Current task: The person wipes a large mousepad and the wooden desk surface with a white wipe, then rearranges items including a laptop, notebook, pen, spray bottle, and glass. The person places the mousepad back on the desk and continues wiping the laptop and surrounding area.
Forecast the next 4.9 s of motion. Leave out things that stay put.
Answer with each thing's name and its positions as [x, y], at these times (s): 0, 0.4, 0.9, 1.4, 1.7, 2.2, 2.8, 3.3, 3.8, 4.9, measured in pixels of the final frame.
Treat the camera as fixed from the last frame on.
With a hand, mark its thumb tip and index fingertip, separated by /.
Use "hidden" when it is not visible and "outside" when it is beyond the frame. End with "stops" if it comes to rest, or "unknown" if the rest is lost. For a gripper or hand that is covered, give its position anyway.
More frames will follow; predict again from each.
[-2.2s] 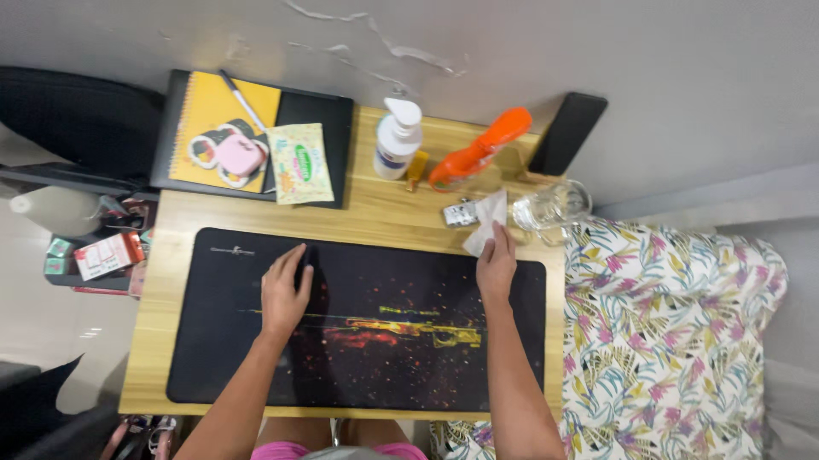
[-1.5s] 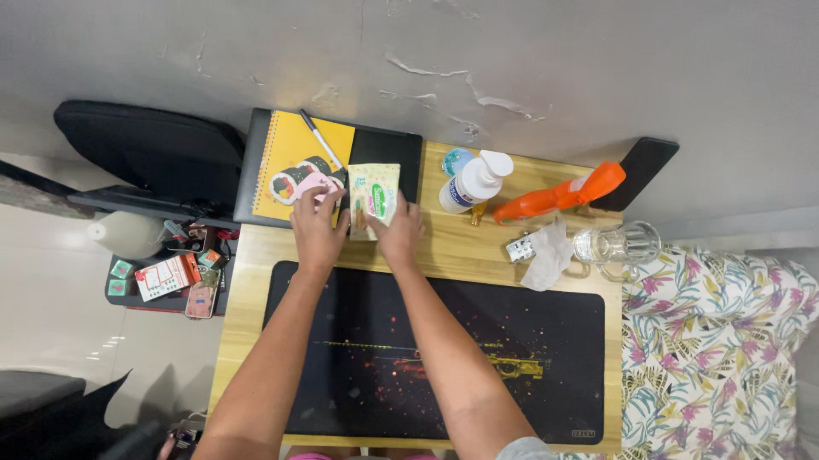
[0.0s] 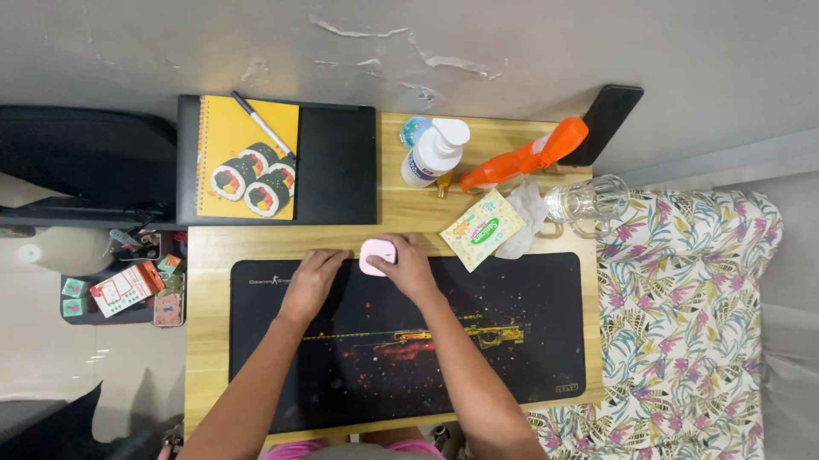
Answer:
small pink case: [376, 256] [485, 211] [475, 214] stops
yellow sushi notebook: [248, 158] [248, 158] [248, 158] [281, 162] [369, 239] [464, 267] [477, 276] stops
black and white pen: [262, 124] [262, 124] [262, 124] [293, 123] [387, 200] [487, 240] [496, 250] [496, 250] [496, 250] [490, 246]
black Dell laptop: [278, 161] [278, 161] [278, 161] [278, 161] [278, 161] [267, 157] [288, 177] [344, 339] [370, 369] [367, 362]
left hand: [340, 268]/[345, 253] [427, 227]/[427, 220] [291, 187]/[253, 172] [258, 175]/[244, 156] [309, 237]/[311, 227] [216, 202]/[148, 172] [197, 181]/[181, 195] [220, 346]/[232, 347] [298, 398]/[272, 399] [432, 310]/[416, 291]
right hand: [371, 258]/[385, 236] [480, 208]/[502, 202] [390, 225]/[393, 210] [303, 157]/[327, 158] [387, 215]/[396, 212] [482, 245]/[511, 238] [357, 177]/[376, 185] [431, 334]/[434, 332] [449, 375]/[464, 388] [502, 263]/[503, 268]

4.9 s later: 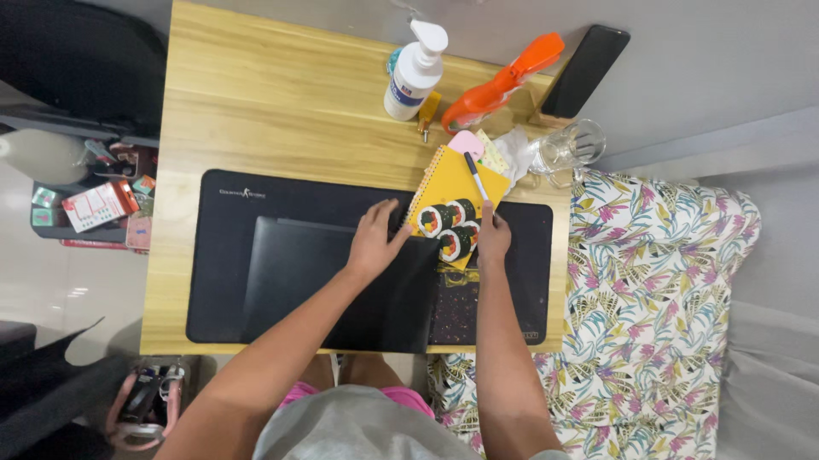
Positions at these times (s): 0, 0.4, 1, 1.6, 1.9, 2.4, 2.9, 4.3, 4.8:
white wipe: [516, 152] [516, 152] [516, 152] [516, 152] [516, 152] [516, 152] [516, 152] [471, 149] [343, 109]
yellow-green wet wipes pack: [494, 156] [494, 156] [494, 156] [494, 156] [494, 156] [494, 156] [450, 172] [316, 124] [303, 116]
small pink case: [466, 144] [466, 144] [466, 144] [466, 144] [466, 144] [466, 144] [453, 143] [292, 108] [301, 109]
yellow sushi notebook: [456, 207] [453, 200] [286, 108] [275, 108] stops
black and white pen: [476, 178] [471, 192] [286, 71] [268, 70] stops
black Dell laptop: [342, 285] [342, 285] [342, 285] [342, 281] [371, 269] [387, 264] stops
silver pill blister pack: hidden hidden hidden hidden hidden hidden hidden [443, 156] [346, 147]
left hand: [409, 229]/[395, 210] [420, 193]/[417, 190] [255, 103]/[258, 98] [266, 275]/[243, 259] [285, 267]/[271, 252] [305, 262]/[295, 250] [320, 255]/[292, 223] [288, 110]/[286, 112] [306, 127]/[276, 99]
right hand: [487, 203]/[489, 213] [479, 208]/[488, 210] [423, 183]/[433, 171] [422, 277]/[434, 270] [453, 259]/[462, 253] [467, 253]/[476, 250] [461, 193]/[446, 149] [475, 162]/[483, 147] [370, 132]/[369, 120]

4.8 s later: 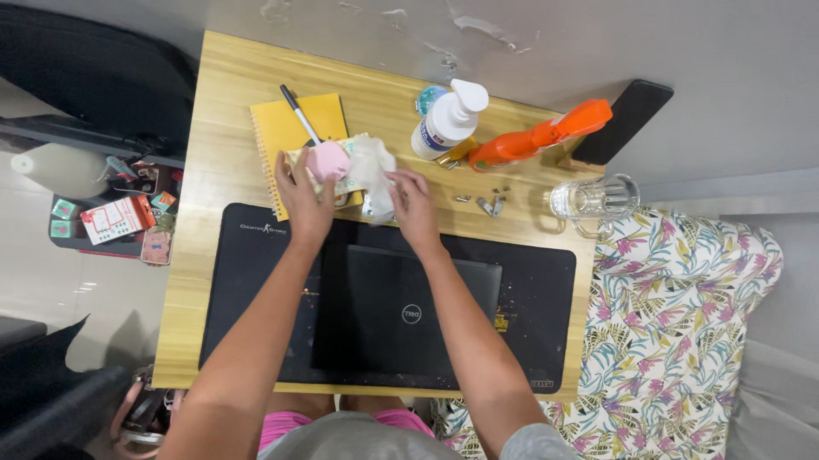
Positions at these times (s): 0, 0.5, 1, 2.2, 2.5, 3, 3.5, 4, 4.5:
white wipe: [372, 172] [376, 174] [376, 174] [344, 119] [363, 121] [366, 137] [366, 137] [368, 127] [390, 139]
silver pill blister pack: [372, 207] [399, 209] [399, 209] [368, 123] [388, 120] [401, 143] [401, 143] [401, 143] hidden
bunch of small metal bits: [488, 203] [488, 203] hidden [520, 218] [519, 216] [518, 211] [491, 218] [458, 226] hidden
left hand: [332, 179]/[304, 151] [347, 242]/[339, 215] [409, 270]/[417, 255] [367, 118]/[361, 105] [380, 139]/[377, 124] [447, 183]/[460, 162] [453, 189]/[456, 182] [416, 191]/[416, 151] [381, 156]/[387, 126]
right hand: [396, 189]/[396, 176] [475, 198]/[515, 177] [455, 194]/[467, 193] [526, 196]/[510, 183] [514, 166]/[522, 160] [524, 191]/[517, 192] [474, 201]/[477, 200] [462, 209]/[456, 198] [466, 197]/[464, 209]

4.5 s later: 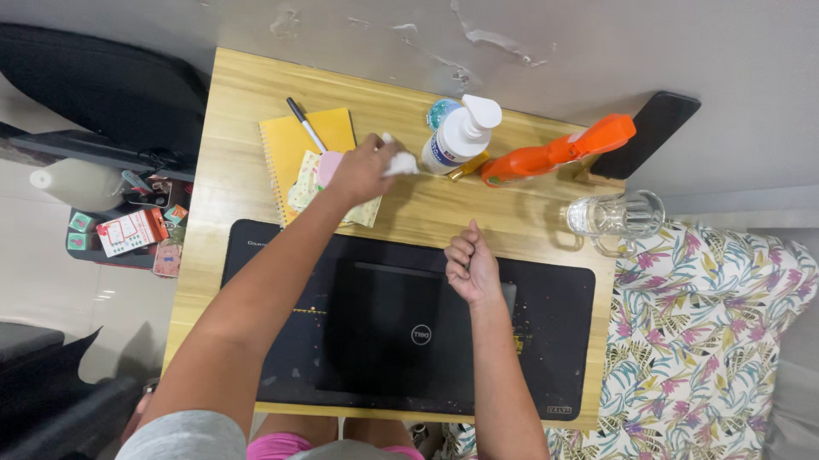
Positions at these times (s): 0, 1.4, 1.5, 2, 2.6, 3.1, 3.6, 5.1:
white wipe: [398, 161] [330, 179] stops
bunch of small metal bits: hidden hidden hidden [151, 441] hidden hidden [180, 227] hidden
white teardrop diffuser: [79, 184] [79, 184] [79, 184] [79, 184] [79, 184] [79, 184] [79, 184] [69, 208]
left hand: [389, 179]/[395, 149] [267, 322]/[294, 317] [254, 332]/[276, 327] [102, 406]/[127, 432] outside outside outside/[27, 265] [19, 189]/[50, 190]
right hand: [476, 223]/[474, 237] [245, 388]/[223, 392] [216, 411]/[193, 415] [141, 391]/[120, 379] [28, 389]/outside [32, 336]/[14, 352] [176, 207]/[168, 206] [77, 203]/[107, 214]

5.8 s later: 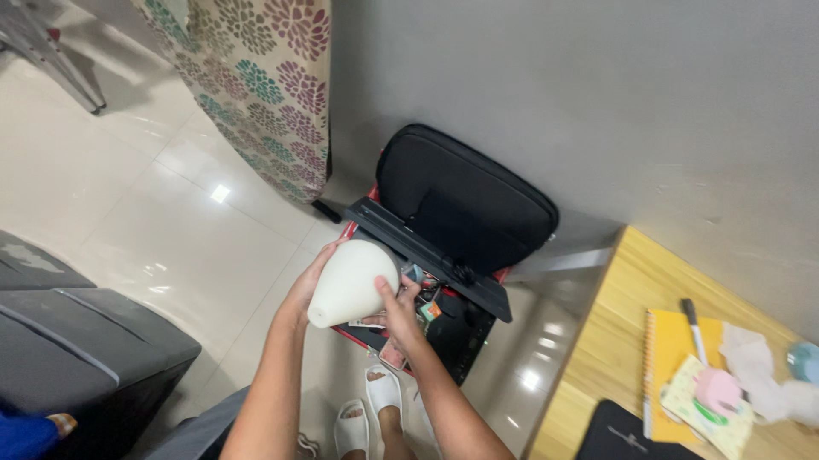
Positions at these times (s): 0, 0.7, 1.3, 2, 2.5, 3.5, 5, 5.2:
white teardrop diffuser: [353, 282] [453, 325] [643, 430] [794, 453] [781, 434] [793, 434] stops
white pump bottle: [781, 348] [781, 348] [781, 348] [781, 348] [781, 348] [733, 343] [586, 301] [586, 301]
orange spray bottle: outside outside outside outside outside outside [619, 387] [619, 387]
left hand: [334, 243]/[351, 239] [448, 297]/[470, 319] outside/[677, 415] outside/[817, 428] outside/[799, 414] [784, 383]/[780, 330] outside/[723, 455] [755, 395]/[769, 381]
right hand: [382, 275]/[398, 272] [518, 339]/[477, 326] outside/[688, 423] outside outside outside [719, 375]/[751, 363] [725, 351]/[746, 338]

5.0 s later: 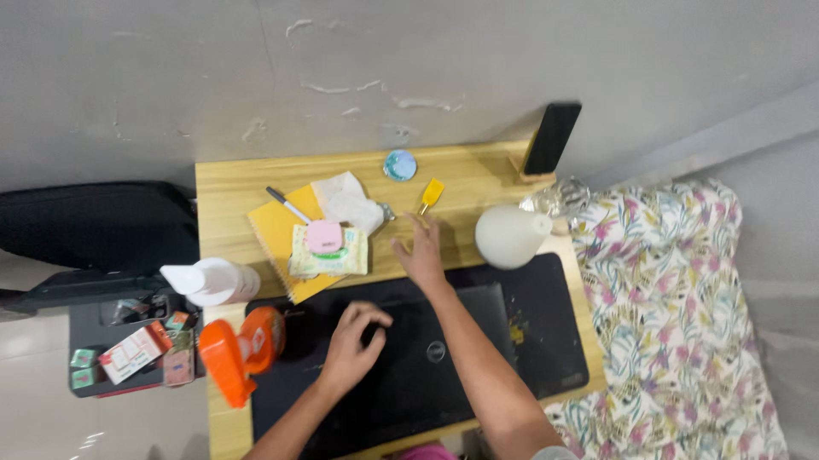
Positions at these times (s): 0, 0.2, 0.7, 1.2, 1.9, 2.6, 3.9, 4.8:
small yellow bottle with gold cap: [431, 195] [439, 188] [450, 202] [352, 316] [326, 375] stops
round blue tin: [399, 165] [399, 165] [420, 167] [341, 328] [289, 369] stops
clear glass mug: [558, 202] [558, 202] [558, 202] [558, 202] [558, 202] [565, 196] [311, 332] [347, 327]
left hand: [377, 332]/[381, 321] [421, 237]/[422, 219] [431, 179]/[431, 160] [356, 325]/[342, 305] [393, 338]/[389, 323] [502, 292]/[501, 272] [320, 368]/[308, 345] [489, 275]/[477, 254]
right hand: [391, 242]/[405, 214] [419, 206]/[428, 183] [451, 213]/[449, 200] [367, 325]/[353, 313] [500, 280]/[503, 272] [580, 216]/[567, 212] [324, 350]/[324, 354] [562, 260]/[562, 249]

